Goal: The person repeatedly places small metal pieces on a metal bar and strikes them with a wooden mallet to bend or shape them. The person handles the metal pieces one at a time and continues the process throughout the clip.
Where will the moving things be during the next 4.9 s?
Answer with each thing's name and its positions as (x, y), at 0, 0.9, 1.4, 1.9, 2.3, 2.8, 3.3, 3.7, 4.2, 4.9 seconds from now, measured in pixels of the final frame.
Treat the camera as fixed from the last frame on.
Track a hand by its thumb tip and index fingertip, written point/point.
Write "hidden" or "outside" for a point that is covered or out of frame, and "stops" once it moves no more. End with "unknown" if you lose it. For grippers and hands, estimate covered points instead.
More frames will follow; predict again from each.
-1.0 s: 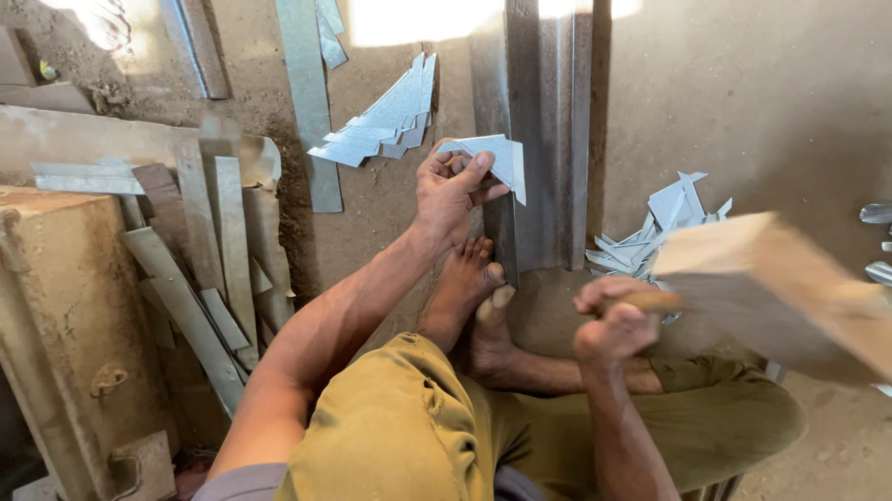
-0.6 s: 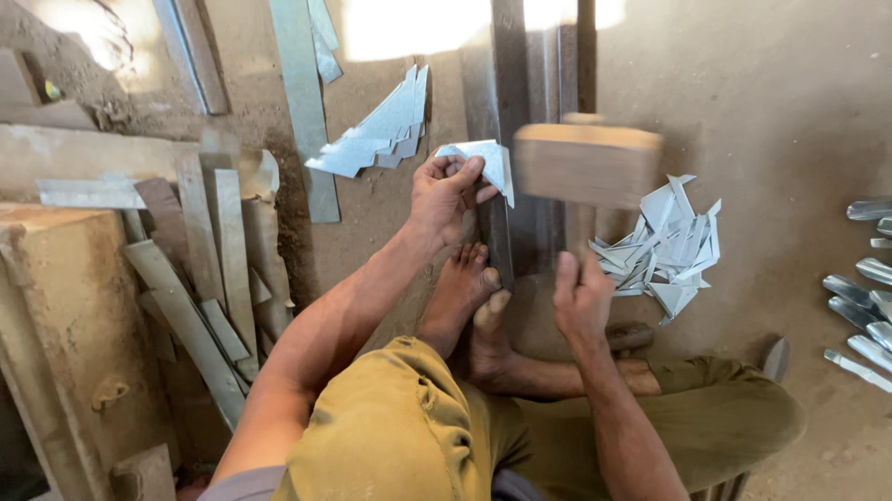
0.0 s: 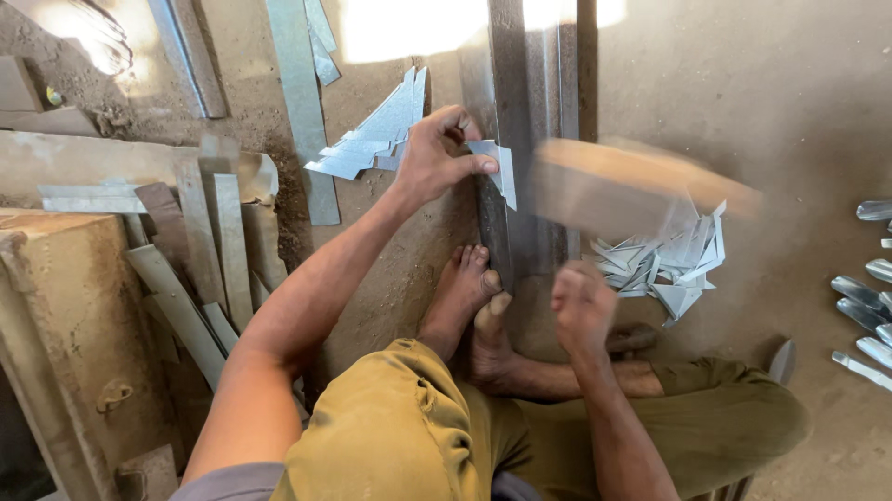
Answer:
wooden mallet: (627, 198) (692, 193) (636, 170) (614, 179) (654, 188) (636, 247) (589, 220) (595, 194) (604, 209) (662, 268)
triangular sheet metal piece: (496, 166) (557, 157) (561, 167) (563, 163) (564, 166) hidden hidden hidden hidden hidden
triangular sheet metal piece: hidden hidden hidden hidden hidden hidden (487, 176) (495, 194) stops
left hand: (499, 168)/(475, 145) (534, 165)/(539, 145) (528, 201)/(536, 189) (531, 201)/(535, 189) (532, 201)/(538, 186) (488, 157)/(483, 136) (473, 175)/(469, 166) (492, 198)/(496, 171) stops
right hand: (614, 285)/(588, 285) (617, 268)/(604, 266) (613, 267)/(617, 248) (610, 274)/(622, 255) (611, 272)/(627, 253) (594, 316)/(601, 295) (572, 314)/(587, 287) (581, 295)/(581, 284) (578, 288)/(585, 287) (587, 304)/(590, 298)

